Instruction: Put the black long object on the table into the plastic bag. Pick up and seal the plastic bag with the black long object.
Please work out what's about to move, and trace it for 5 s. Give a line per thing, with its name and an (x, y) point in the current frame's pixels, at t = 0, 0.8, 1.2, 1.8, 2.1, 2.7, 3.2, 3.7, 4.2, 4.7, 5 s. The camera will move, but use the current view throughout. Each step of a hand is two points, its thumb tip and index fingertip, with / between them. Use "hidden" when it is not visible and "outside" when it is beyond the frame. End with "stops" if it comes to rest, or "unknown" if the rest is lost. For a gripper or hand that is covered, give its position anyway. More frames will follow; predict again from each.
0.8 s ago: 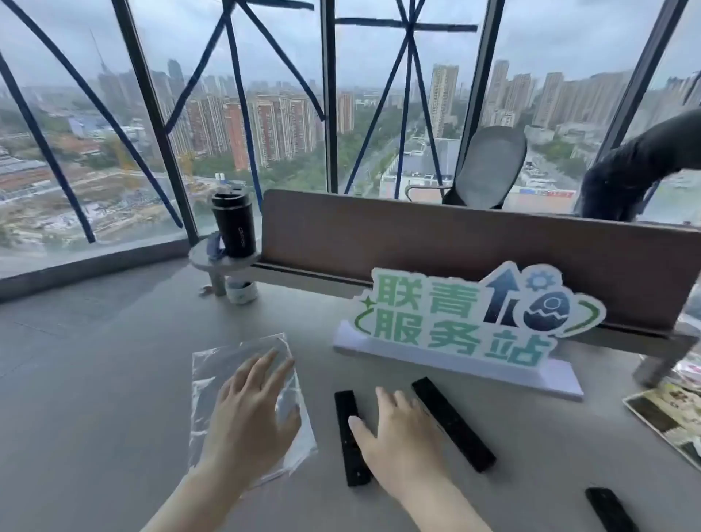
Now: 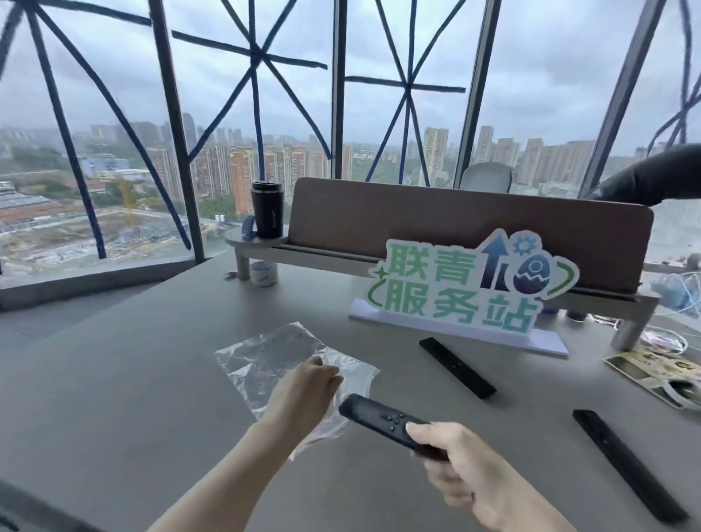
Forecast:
clear plastic zip bag: (294, 382) (336, 385) (361, 384) (371, 404) (366, 409) (366, 408) (420, 370) (519, 457) (559, 469) (561, 432) (572, 437)
black remote control: (392, 426) (355, 418) (355, 418) (355, 418) (355, 418) (350, 415) (390, 408) (483, 520) outside stops
black remote control: (457, 367) (468, 373) (475, 432) (402, 400) (402, 400) (383, 393) (415, 394) (507, 521) (525, 510) (528, 481) (534, 482)
black remote control: (629, 465) (629, 465) (629, 465) (617, 473) (534, 471) (389, 404) (416, 379) (517, 472) (523, 469) (525, 464) (536, 467)
left hand: (338, 373)/(335, 379) (396, 365)/(386, 379) (428, 351)/(424, 365) (436, 392)/(440, 379) (420, 400)/(420, 411) (412, 424)/(420, 418) (363, 326)/(368, 315) (417, 327)/(421, 317) (500, 311)/(510, 318) (523, 291)/(534, 297) (520, 283)/(535, 295)
right hand: (407, 430)/(420, 458) (480, 389)/(484, 398) (511, 433)/(517, 460) (621, 478)/(649, 494) (554, 493)/(568, 509) (442, 421)/(440, 399) (514, 329)/(491, 331) (592, 304)/(568, 299) (537, 315)/(538, 278) (541, 290)/(549, 297) (534, 284)/(542, 296)

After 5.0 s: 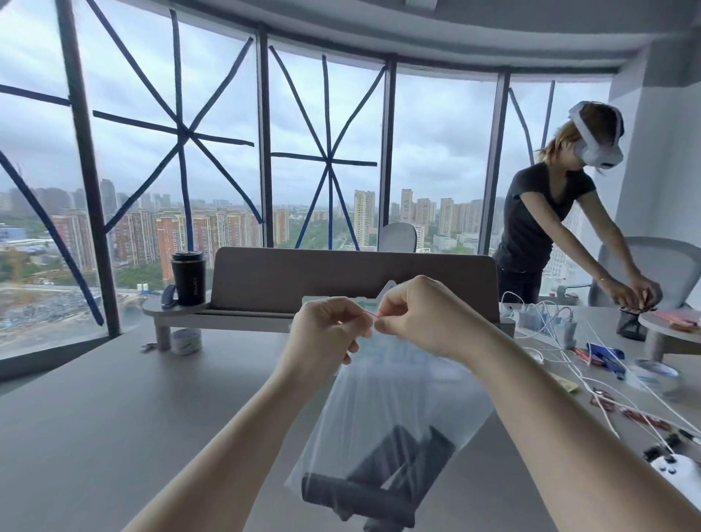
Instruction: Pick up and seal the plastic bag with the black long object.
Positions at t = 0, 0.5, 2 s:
clear plastic zip bag: (389, 422) (363, 417) (197, 323)
black remote control: (357, 499) (338, 504) (204, 349)
black remote control: (378, 466) (360, 466) (203, 335)
black remote control: (418, 474) (396, 477) (212, 334)
left hand: (364, 322)/(372, 329) (330, 321)/(340, 324) (136, 299)/(140, 295)
right hand: (370, 322)/(378, 329) (390, 334)/(394, 345) (227, 298)/(233, 305)

